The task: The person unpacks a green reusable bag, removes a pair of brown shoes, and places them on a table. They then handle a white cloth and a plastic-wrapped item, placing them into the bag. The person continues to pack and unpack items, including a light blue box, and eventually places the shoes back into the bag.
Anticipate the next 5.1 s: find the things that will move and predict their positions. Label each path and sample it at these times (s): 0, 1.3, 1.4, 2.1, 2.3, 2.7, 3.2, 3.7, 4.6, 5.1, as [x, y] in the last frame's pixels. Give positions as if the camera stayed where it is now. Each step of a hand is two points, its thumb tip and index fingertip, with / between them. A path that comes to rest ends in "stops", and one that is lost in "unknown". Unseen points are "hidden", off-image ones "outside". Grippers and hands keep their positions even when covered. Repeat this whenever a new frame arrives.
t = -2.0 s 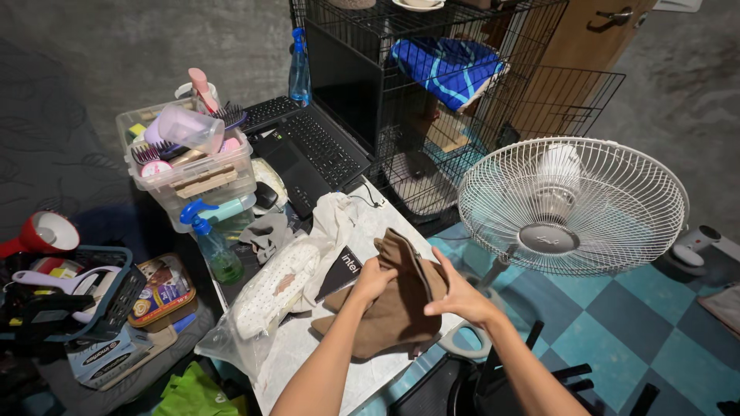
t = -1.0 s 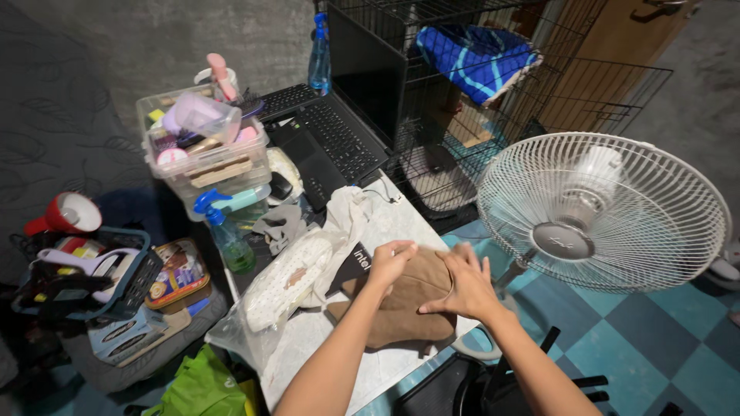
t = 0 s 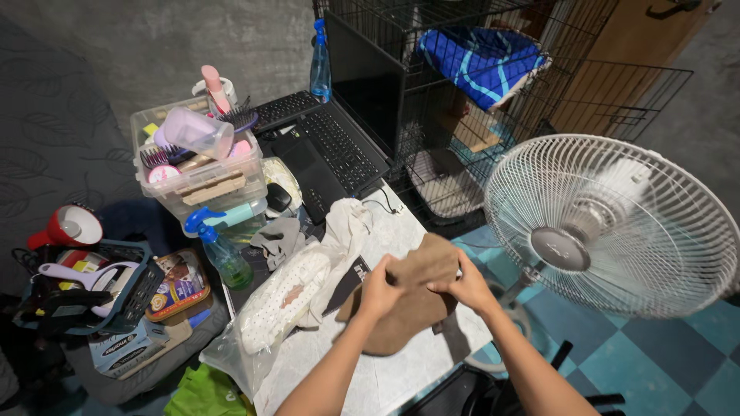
brown suede ankle boot: [405, 275] [399, 281] [396, 282] [427, 232] [433, 230] [432, 240] [408, 287] [427, 287] [416, 315] [396, 314]
brown suede ankle boot: [405, 312] [424, 299] [422, 300] [421, 282] [420, 298] [404, 316] [384, 348] [357, 406] stops
white cloth drawstring bag: [345, 237] [360, 231] [355, 242] [323, 282] [309, 293] [303, 303] [317, 325] [355, 363] [313, 346] [287, 354]
left hand: [417, 287]/[399, 266] [365, 206]/[359, 208] [360, 209]/[358, 206] [334, 248]/[326, 202] [323, 262]/[331, 205] [321, 252]/[326, 223] [344, 295]/[343, 233] [389, 341]/[385, 298] [297, 352]/[320, 294] [287, 356]/[286, 288]
right hand: [429, 288]/[442, 251] [448, 283]/[451, 270] [449, 282]/[452, 270] [457, 248]/[481, 219] [470, 251]/[494, 229] [462, 272]/[488, 258] [417, 318]/[440, 302] [400, 316]/[433, 292] [362, 335]/[377, 292] [372, 375]/[423, 340]

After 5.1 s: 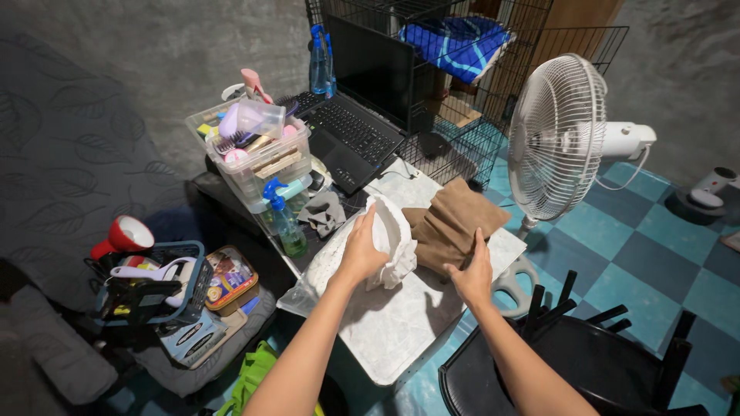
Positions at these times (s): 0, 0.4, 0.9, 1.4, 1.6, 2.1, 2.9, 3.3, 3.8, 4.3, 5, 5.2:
brown suede ankle boot: [457, 211] [447, 220] [451, 192] [431, 213] [433, 238] [436, 234] [505, 172] [466, 184] [452, 189] [452, 194] [449, 205] [440, 206]
white cloth drawstring bag: [391, 243] [392, 245] [416, 265] [405, 239] [408, 263] [406, 260] [358, 183] [366, 224] [354, 250] [371, 212] [381, 221] [357, 252]
left hand: [385, 253]/[372, 205] [387, 256]/[369, 209] [396, 266]/[392, 230] [395, 218]/[397, 220] [403, 242]/[402, 243] [396, 252]/[396, 243] [348, 181]/[339, 130] [401, 210]/[404, 160] [416, 199]/[430, 163] [416, 210]/[414, 204] [423, 215]/[414, 192] [409, 204]/[410, 195]
right hand: [444, 267]/[480, 227] [445, 269]/[464, 242] [464, 211]/[471, 191] [460, 200]/[456, 205] [461, 227]/[456, 228] [449, 250]/[458, 237] [573, 152]/[572, 146] [533, 160]/[530, 157] [514, 167]/[515, 162] [508, 176]/[501, 172] [502, 186]/[502, 183] [488, 184]/[493, 181]

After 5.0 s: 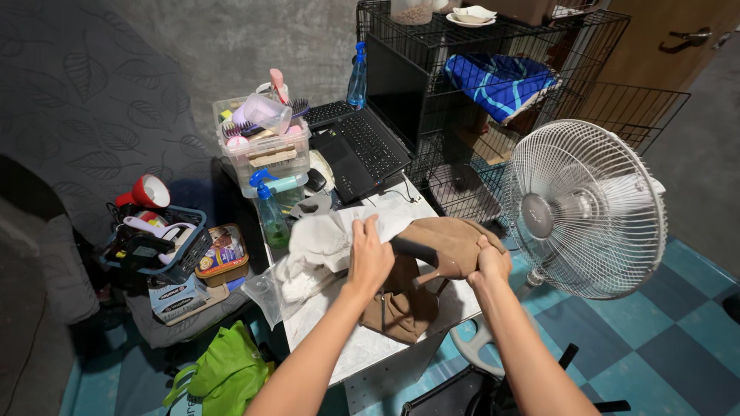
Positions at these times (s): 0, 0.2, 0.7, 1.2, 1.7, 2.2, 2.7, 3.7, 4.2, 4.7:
brown suede ankle boot: [445, 245] [435, 243] [440, 264] [459, 239] [431, 248] [432, 236] [451, 243] stops
white cloth drawstring bag: [338, 236] [316, 260] [336, 275] [357, 272] [383, 258] [352, 236] [356, 244] [175, 266] [229, 340] [231, 351]
clear plastic bag: [289, 284] [289, 284] [289, 284] [289, 284] [289, 284] [289, 284] [289, 284] [264, 247] [270, 260] [271, 258]
white perforated shoe: [313, 256] [313, 256] [313, 256] [313, 256] [313, 256] [313, 256] [313, 256] [313, 256] [298, 259] [300, 263]
left hand: [380, 241]/[377, 217] [379, 228]/[383, 221] [338, 258]/[332, 249] [354, 267]/[345, 262] [357, 245]/[350, 246] [334, 238]/[318, 245] [325, 240]/[329, 241] [166, 257]/[177, 242] [239, 295]/[240, 294] [240, 292]/[244, 291]
right hand: [483, 236]/[486, 234] [466, 230]/[473, 229] [482, 239]/[480, 235] [470, 233]/[484, 232] [434, 245]/[447, 242] [419, 241]/[442, 214] [377, 233]/[377, 219] [249, 269]/[249, 256] [235, 291]/[235, 278] [219, 286]/[222, 284]

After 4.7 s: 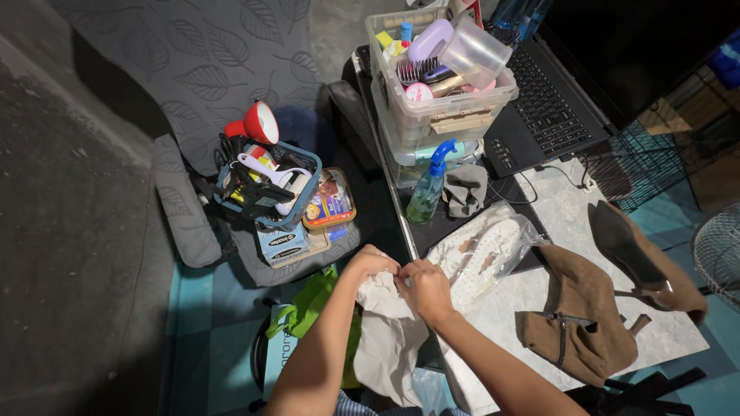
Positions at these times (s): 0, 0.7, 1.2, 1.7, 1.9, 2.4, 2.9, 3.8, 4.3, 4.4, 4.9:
white cloth drawstring bag: [386, 335] [409, 334] [387, 357] [397, 320] [390, 326] [391, 341] [401, 339] [430, 344] [444, 316] [448, 318] [419, 333]
clear plastic bag: [474, 263] [494, 278] [520, 301] [506, 286] [501, 281] [497, 288] [513, 285] [522, 294] [529, 282] [532, 283] [535, 286]
white perforated shoe: [490, 257] [500, 259] [513, 272] [512, 264] [506, 264] [501, 273] [514, 268] [514, 266] [514, 258] [517, 260] [524, 266]
white perforated shoe: [461, 247] [470, 258] [481, 268] [483, 256] [478, 256] [475, 264] [487, 259] [487, 262] [489, 252] [491, 254] [496, 257]
left hand: [394, 271]/[396, 268] [406, 283]/[392, 265] [473, 347]/[466, 337] [474, 356]/[475, 342] [471, 343]/[471, 341] [470, 352]/[475, 344] [491, 367]/[498, 345] [540, 344]/[557, 340] [582, 337]/[583, 335] [576, 330]/[575, 326] [524, 360]/[521, 338]
right hand: [398, 278]/[403, 277] [491, 332]/[496, 331] [553, 359]/[554, 343] [523, 383]/[518, 367] [515, 371]/[517, 362] [508, 367]/[506, 365] [535, 362]/[530, 362] [555, 357]/[547, 360] [528, 366]/[522, 364] [516, 371]/[512, 370] [536, 360]/[528, 356]

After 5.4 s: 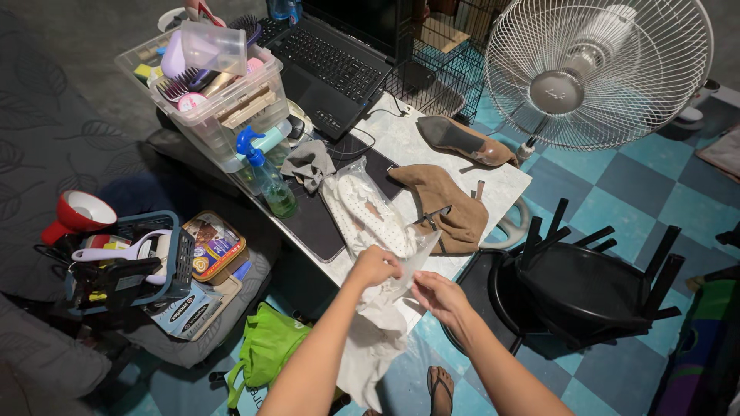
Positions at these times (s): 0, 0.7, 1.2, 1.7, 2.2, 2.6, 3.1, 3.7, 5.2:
white cloth drawstring bag: [370, 347] [365, 334] [374, 334] [323, 293] [311, 291] [366, 331] [382, 337] [378, 333] [359, 317]
white perforated shoe: [373, 211] [375, 209] [372, 209] [372, 207] [363, 208] [372, 216] [377, 220] [387, 219] [469, 321]
left hand: [398, 276]/[399, 270] [407, 271]/[397, 270] [400, 262]/[398, 262] [413, 262]/[409, 250] [389, 252]/[387, 246] [375, 247]/[359, 244] [369, 254]/[357, 265] [384, 259]/[389, 223] [359, 250]/[357, 207]
right hand: [420, 275]/[417, 274] [415, 273]/[414, 274] [412, 270]/[411, 276] [416, 282]/[411, 289] [410, 266]/[418, 267] [408, 263]/[413, 259] [412, 272]/[420, 267] [418, 271]/[431, 257] [519, 298]/[525, 289]

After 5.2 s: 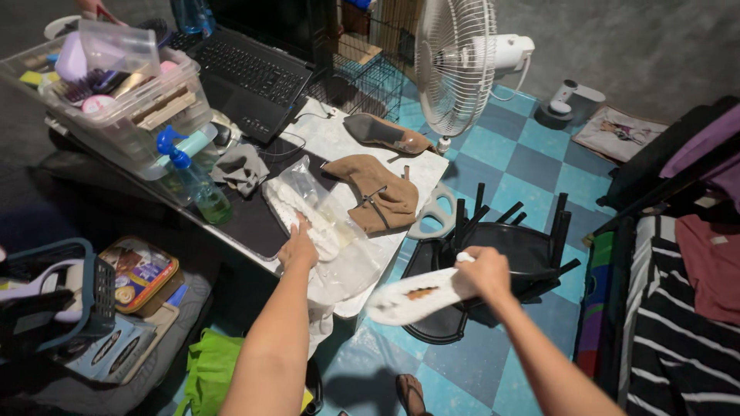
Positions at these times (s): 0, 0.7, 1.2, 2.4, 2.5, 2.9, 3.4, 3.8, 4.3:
white cloth drawstring bag: [318, 321] [293, 314] [241, 293] [133, 340] [87, 308] [91, 366] [79, 304] [144, 264] [171, 294]
clear plastic bag: [324, 235] [323, 255] stops
white perforated shoe: [421, 296] [411, 191] [271, 237] [225, 235] [233, 224] [211, 248] [227, 240] [244, 224] [246, 237]
white perforated shoe: [303, 220] [301, 254] [301, 254] [301, 254] [301, 254] [301, 254] [301, 254] hidden hidden
left hand: [306, 254]/[297, 213] [271, 270]/[263, 239] [201, 269]/[202, 266] [201, 263]/[185, 249] [198, 271]/[183, 261] [175, 255]/[150, 257] [194, 278]/[178, 266] [224, 260]/[214, 237] [226, 237]/[204, 229]
right hand: [459, 263]/[463, 255] [425, 147]/[423, 130] [302, 186]/[297, 172] [256, 218]/[260, 213] [268, 207]/[268, 210] [249, 236]/[249, 225] [263, 217]/[265, 219] [259, 231]/[259, 228] [253, 242]/[254, 227]

